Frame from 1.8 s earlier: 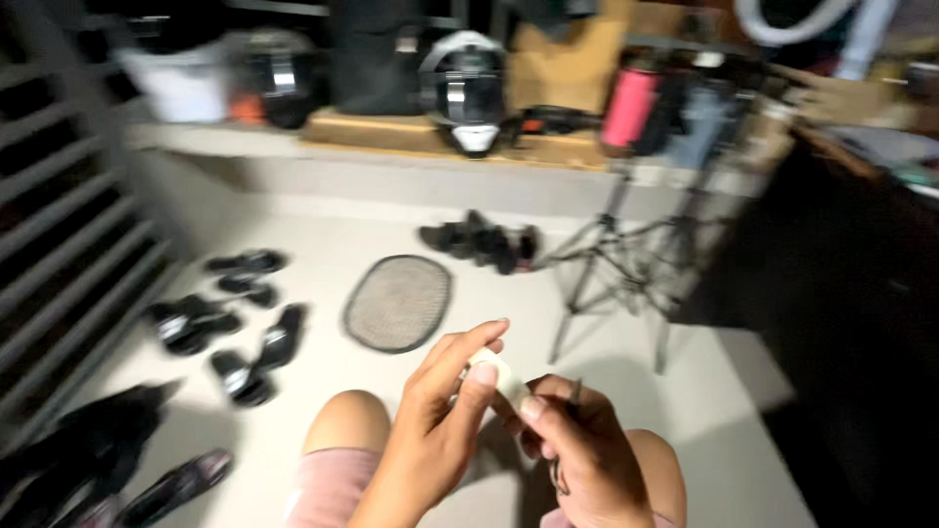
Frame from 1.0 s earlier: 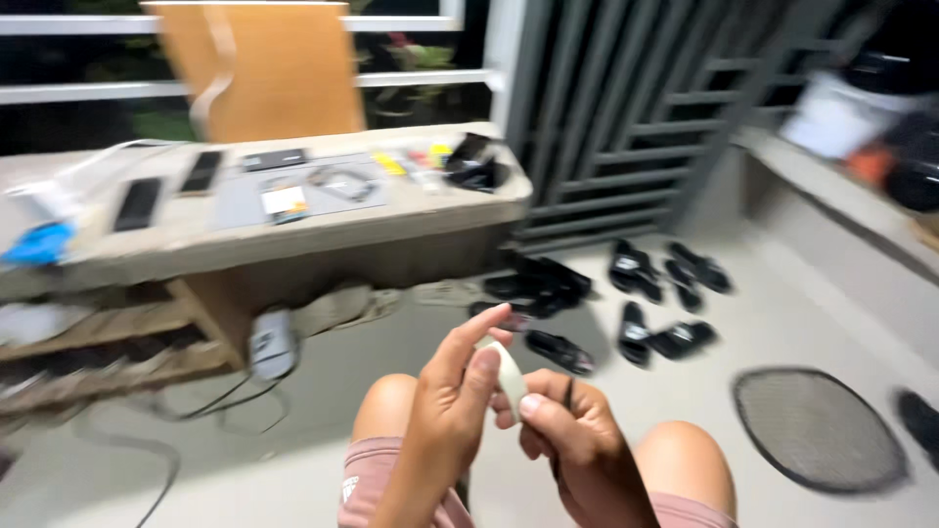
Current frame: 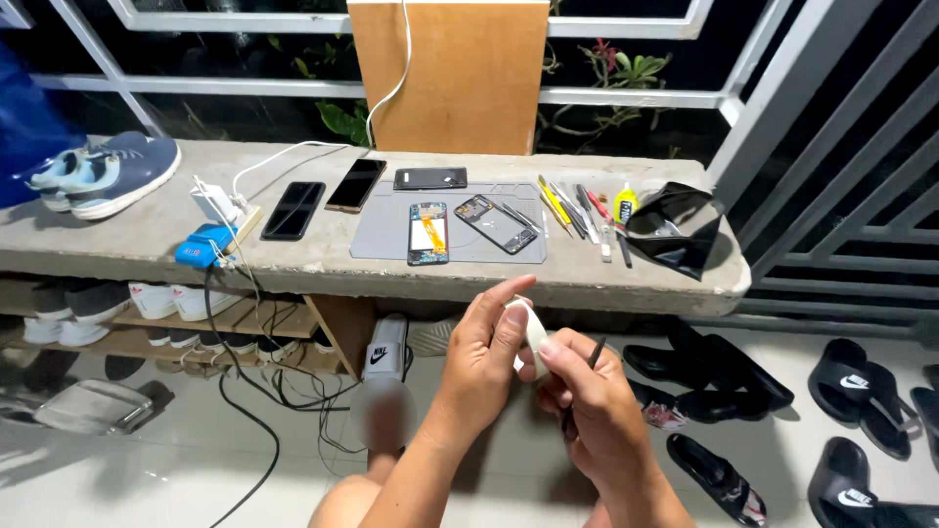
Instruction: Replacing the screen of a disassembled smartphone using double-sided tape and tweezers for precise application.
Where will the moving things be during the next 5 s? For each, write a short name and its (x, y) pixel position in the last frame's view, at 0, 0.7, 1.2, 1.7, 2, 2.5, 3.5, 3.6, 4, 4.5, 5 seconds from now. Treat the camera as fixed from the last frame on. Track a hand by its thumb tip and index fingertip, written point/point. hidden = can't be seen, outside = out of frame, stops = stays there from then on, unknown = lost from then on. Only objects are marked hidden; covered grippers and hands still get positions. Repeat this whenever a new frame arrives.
roll of white double-sided tape: (528, 334) (425, 267) (442, 231) (428, 248) (426, 255) (431, 243) (428, 244) (425, 238) (428, 242) (409, 230) (410, 236)
small dark scissors: (584, 378) (522, 280) (487, 225) (475, 230) (468, 233) (457, 237) (467, 232) (467, 226) (457, 240) (461, 265) (463, 286)
left hand: (519, 310)/(533, 282) (420, 217)/(420, 250) (454, 200)/(436, 229) (441, 216)/(426, 240) (437, 224)/(420, 250) (445, 212)/(429, 235) (446, 218)/(428, 242) (444, 212)/(425, 238) (446, 213)/(426, 238) (419, 192)/(404, 215) (420, 197)/(411, 225)
right hand: (545, 345)/(533, 369) (446, 266)/(432, 274) (456, 214)/(454, 212) (456, 251)/(445, 230) (461, 249)/(448, 242) (454, 227)/(453, 224) (446, 231)/(443, 231) (441, 223)/(439, 222) (454, 229)/(445, 222) (475, 276)/(454, 266) (479, 285)/(455, 275)

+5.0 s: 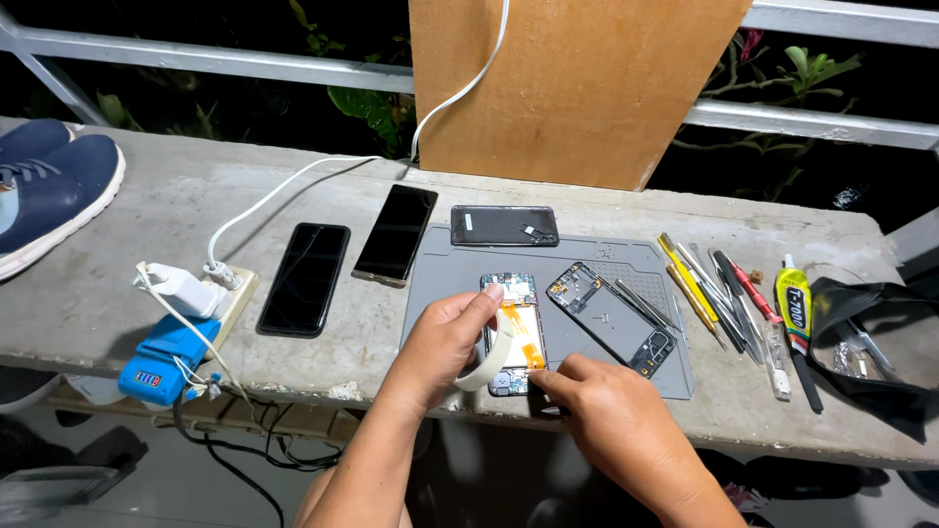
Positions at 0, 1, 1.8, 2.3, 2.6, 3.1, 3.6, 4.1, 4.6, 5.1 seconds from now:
roll of white double-sided tape: (486, 351) (483, 348) (519, 345) (510, 353) (491, 366) (512, 377) (514, 377) (516, 377) (494, 356) (496, 360)
small dark scissors: (549, 405) hidden (626, 382) hidden hidden hidden hidden hidden (678, 377) (640, 395)
black phone midframe: (610, 317) (610, 317) (610, 317) (610, 317) (610, 317) (610, 317) (614, 318) (613, 322) (616, 321) (582, 320)
left hand: (498, 287)/(485, 331) (496, 285)/(483, 324) (532, 283)/(520, 324) (522, 287)/(508, 328) (505, 299)/(492, 341) (523, 309)/(503, 350) (525, 312)/(510, 348) (530, 312)/(520, 349) (504, 294)/(492, 336) (508, 293)/(487, 334)
right hand: (572, 406)/(535, 384) (612, 415)/(564, 370) (624, 385)/(614, 365) (677, 359)/(667, 346) (684, 364)/(668, 356) (650, 368)/(656, 357) (632, 367)/(660, 356) (630, 374)/(661, 339) (644, 360)/(658, 361) (607, 377)/(621, 368)

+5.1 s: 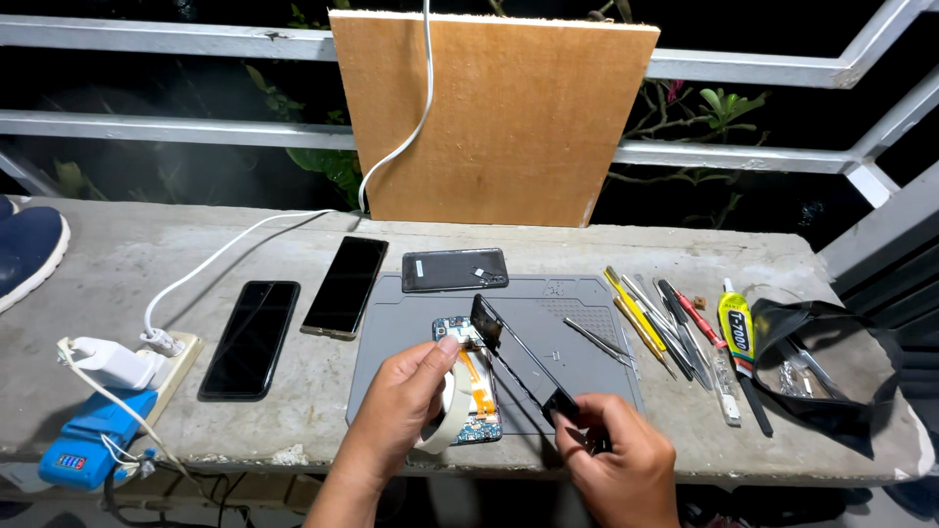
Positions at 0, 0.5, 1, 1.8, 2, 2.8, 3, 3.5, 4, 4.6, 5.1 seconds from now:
roll of white double-sided tape: (445, 411) (448, 411) (460, 412) (451, 415) (437, 423) (458, 429) (476, 421) (510, 432) (494, 468) (488, 463) (509, 398)
small dark scissors: (594, 436) (615, 415) (626, 408) (629, 408) (626, 412) (618, 425) (623, 424) (581, 460) (582, 464) (581, 456) (609, 437)
black phone midframe: (524, 364) (533, 351) (543, 355) (560, 359) (558, 361) (546, 370) stops
left hand: (454, 341)/(435, 385) (457, 342)/(452, 385) (464, 344)/(460, 385) (459, 343)/(457, 389) (453, 355)/(479, 385) (473, 359)/(480, 410) (484, 351)/(481, 404) (526, 372)/(517, 403) (529, 408)/(498, 444) (522, 399)/(508, 437) (519, 396)/(512, 392)
right hand: (562, 419)/(574, 408) (575, 399)/(587, 400) (586, 399)/(603, 391) (589, 398)/(614, 392) (586, 402)/(612, 398) (581, 423)/(592, 401) (586, 412)/(580, 406) (552, 430)/(544, 414) (546, 451)/(541, 452) (536, 443)/(532, 445) (592, 400)/(576, 396)

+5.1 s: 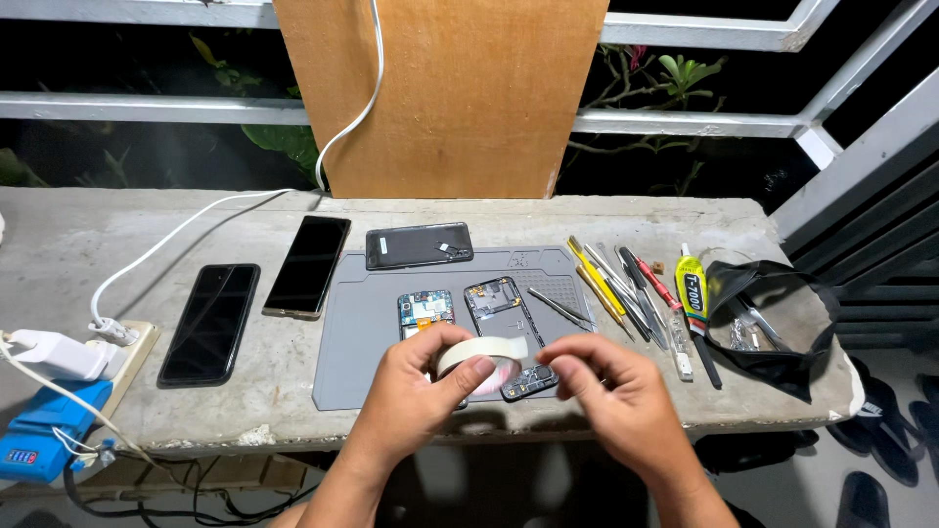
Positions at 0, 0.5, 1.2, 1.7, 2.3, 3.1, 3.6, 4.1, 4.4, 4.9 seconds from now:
roll of white double-sided tape: (478, 367) (502, 358) (498, 348) (499, 344) (486, 333) (509, 342) (480, 355) (496, 391) (502, 395) (498, 399)
small dark scissors: (573, 397) (597, 381) (584, 384) (582, 395) (557, 367) (585, 344) (546, 358) (570, 383) (563, 384) (557, 387)
left hand: (487, 364)/(481, 361) (526, 394)/(510, 378) (528, 383)/(521, 376) (526, 371)/(520, 368) (496, 346)/(488, 346) (511, 356)/(502, 326) (504, 363)/(484, 318) (517, 388)/(520, 360) (512, 373)/(513, 359) (510, 364)/(509, 363)
right hand: (558, 363)/(542, 361) (553, 360)/(545, 351) (542, 363)/(538, 350) (545, 367)/(542, 361) (557, 377)/(539, 339) (575, 354)/(564, 320) (578, 399)/(530, 333) (579, 423)/(558, 371) (578, 420)/(548, 371) (581, 423)/(550, 377)

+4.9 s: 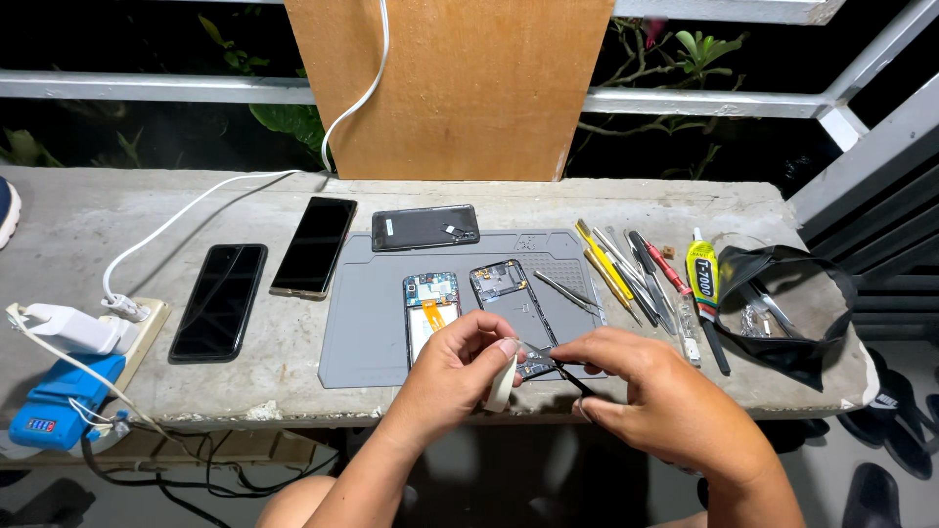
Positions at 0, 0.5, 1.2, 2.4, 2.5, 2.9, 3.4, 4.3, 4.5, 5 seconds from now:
roll of white double-sided tape: (500, 378) (509, 386) (505, 390) (507, 383) (503, 386) (500, 398) (504, 391) (262, 364) (254, 358) (269, 367)
small dark scissors: (559, 368) (551, 378) (553, 378) (545, 374) (567, 358) (609, 344) (546, 352) (566, 303) (572, 301) (594, 310)
small cut piece of tape: hidden hidden hidden (508, 331) (496, 319) (483, 300) (480, 291) hidden hidden hidden
left hand: (512, 345)/(512, 343) (519, 350)/(524, 351) (524, 349)/(525, 356) (512, 333)/(513, 337) (494, 321)/(497, 317) (481, 317)/(476, 299) (484, 334)/(477, 293) (320, 371)/(334, 306) (288, 374)/(310, 313) (441, 339)/(440, 295)
right hand: (583, 404)/(552, 358) (566, 410)/(535, 364) (565, 411)/(530, 369) (565, 410)/(532, 362) (581, 394)/(551, 352) (604, 373)/(593, 313) (542, 401)/(534, 335) (568, 344)/(562, 291) (572, 288)/(557, 295) (579, 331)/(586, 281)

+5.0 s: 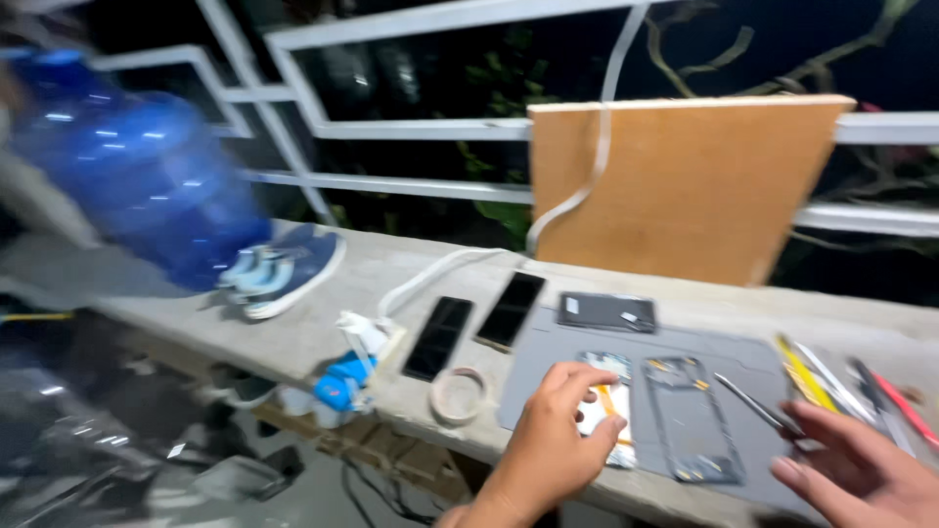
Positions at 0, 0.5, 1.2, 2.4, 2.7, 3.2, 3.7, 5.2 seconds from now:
small dark scissors: (800, 447) (799, 490) (769, 484) hidden hidden hidden hidden hidden
small cut piece of tape: hidden (742, 462) (715, 453) (724, 464) (722, 463) (728, 447) (687, 452) (673, 467)
left hand: (615, 423)/(618, 382) (741, 471)/(742, 466) (713, 458)/(717, 455) (719, 474)/(726, 469) (718, 473)/(727, 467) (695, 454)/(701, 428) (668, 452)/(678, 435) (666, 470)/(675, 473)
right hand: (776, 466)/(790, 410) outside/(803, 494) (786, 523)/(788, 495) (740, 464)/(736, 464) (737, 461)/(738, 463) (744, 453)/(745, 458) (708, 467)/(701, 455) (693, 476)/(683, 465)

